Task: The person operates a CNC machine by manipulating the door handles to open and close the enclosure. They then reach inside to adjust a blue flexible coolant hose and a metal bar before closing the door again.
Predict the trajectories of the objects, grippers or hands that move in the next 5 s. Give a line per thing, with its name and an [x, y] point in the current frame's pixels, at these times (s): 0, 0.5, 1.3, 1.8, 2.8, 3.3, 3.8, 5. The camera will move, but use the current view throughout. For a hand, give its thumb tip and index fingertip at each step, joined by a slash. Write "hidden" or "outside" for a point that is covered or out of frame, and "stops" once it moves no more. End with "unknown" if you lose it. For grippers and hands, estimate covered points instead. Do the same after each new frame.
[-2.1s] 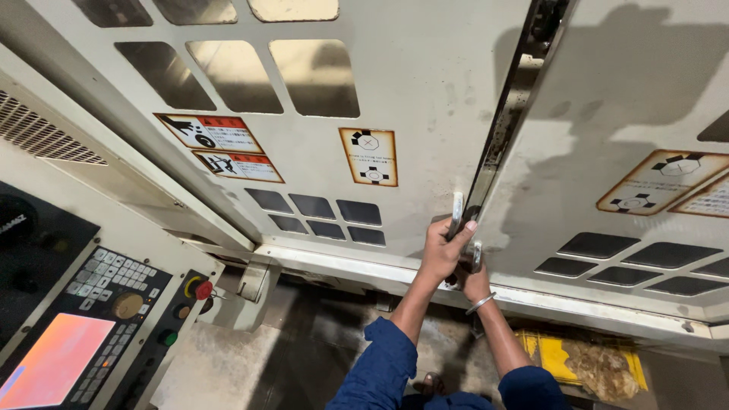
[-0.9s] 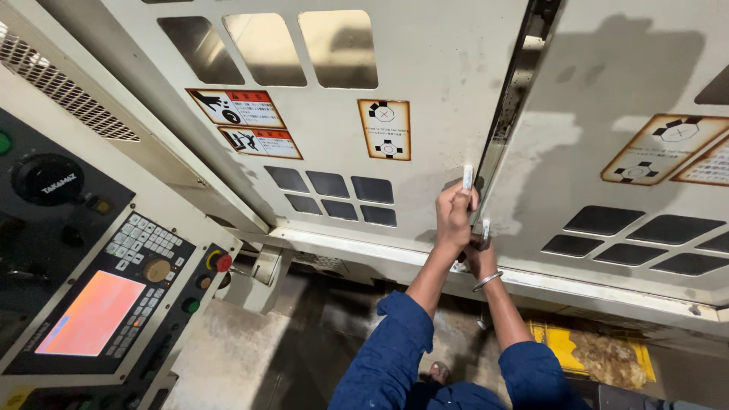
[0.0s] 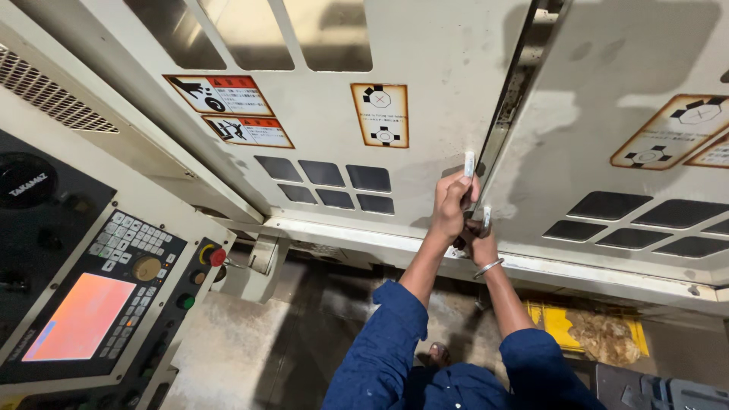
cream sliding door with window grid and taped paper sheet: [322, 91] [323, 90] [324, 88] [329, 87] [331, 88] [330, 91] [328, 95] [338, 117]
cream sliding door with paired yellow caution labels: [627, 114] [628, 112] [637, 105] [636, 103] [632, 107] [623, 114] [626, 123] [681, 155]
left hand: [465, 179]/[472, 198] [468, 165]/[468, 197] [469, 162]/[468, 192] [472, 161]/[474, 193] [461, 174]/[478, 201] [457, 182]/[474, 208] [459, 184]/[475, 211] [465, 195]/[477, 225]
right hand: [456, 226]/[455, 230] [454, 226]/[452, 230] [490, 204]/[484, 224] [491, 201]/[479, 222] [489, 209]/[472, 214] [489, 227]/[470, 221] [489, 230]/[477, 245] [495, 242]/[475, 246]

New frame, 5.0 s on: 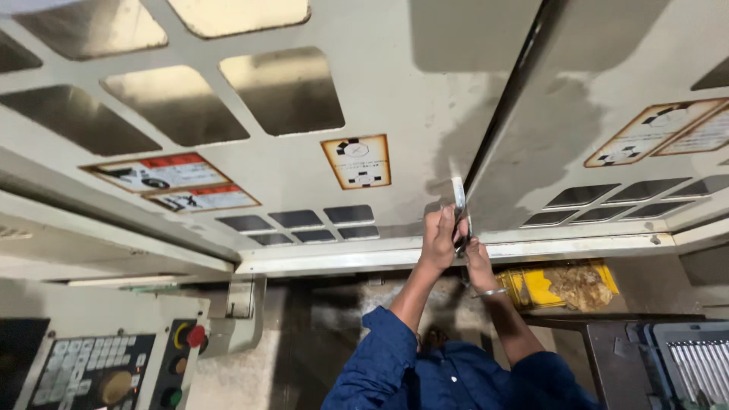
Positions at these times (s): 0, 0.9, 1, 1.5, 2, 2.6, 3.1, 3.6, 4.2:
cream sliding door with window grid and taped paper sheet: [294, 150] [297, 143] [298, 140] [301, 128] [306, 122] [306, 119] [303, 122] [299, 125] [299, 128]
cream sliding door with paired yellow caution labels: [629, 123] [647, 120] [646, 117] [642, 104] [655, 97] [646, 96] [642, 97] stops
left hand: [447, 208]/[462, 232] [446, 205]/[464, 225] [445, 204]/[463, 224] [445, 200]/[463, 218] stops
right hand: [476, 235]/[457, 241] [474, 228]/[454, 240] [473, 225]/[458, 242] [472, 220]/[458, 237] [476, 218]/[460, 233] [473, 217]/[449, 219] [472, 217]/[455, 232] stops

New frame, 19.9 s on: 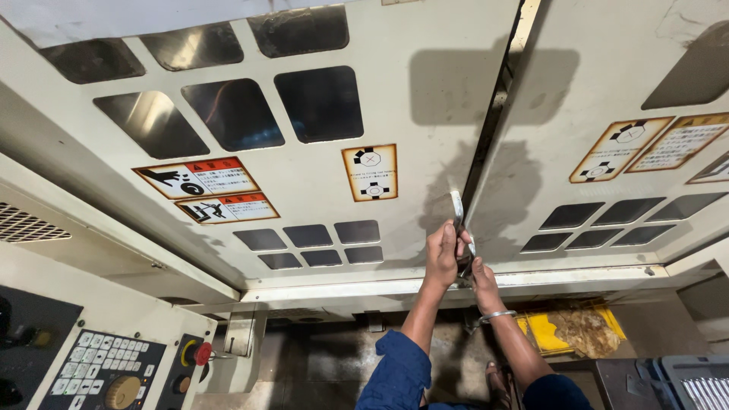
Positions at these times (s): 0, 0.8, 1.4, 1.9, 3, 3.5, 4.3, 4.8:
cream sliding door with window grid and taped paper sheet: [321, 154] [322, 152] [320, 151] [322, 152] [322, 163] [321, 166] stops
cream sliding door with paired yellow caution labels: [629, 141] [628, 138] [627, 138] [629, 139] [633, 150] [634, 156] stops

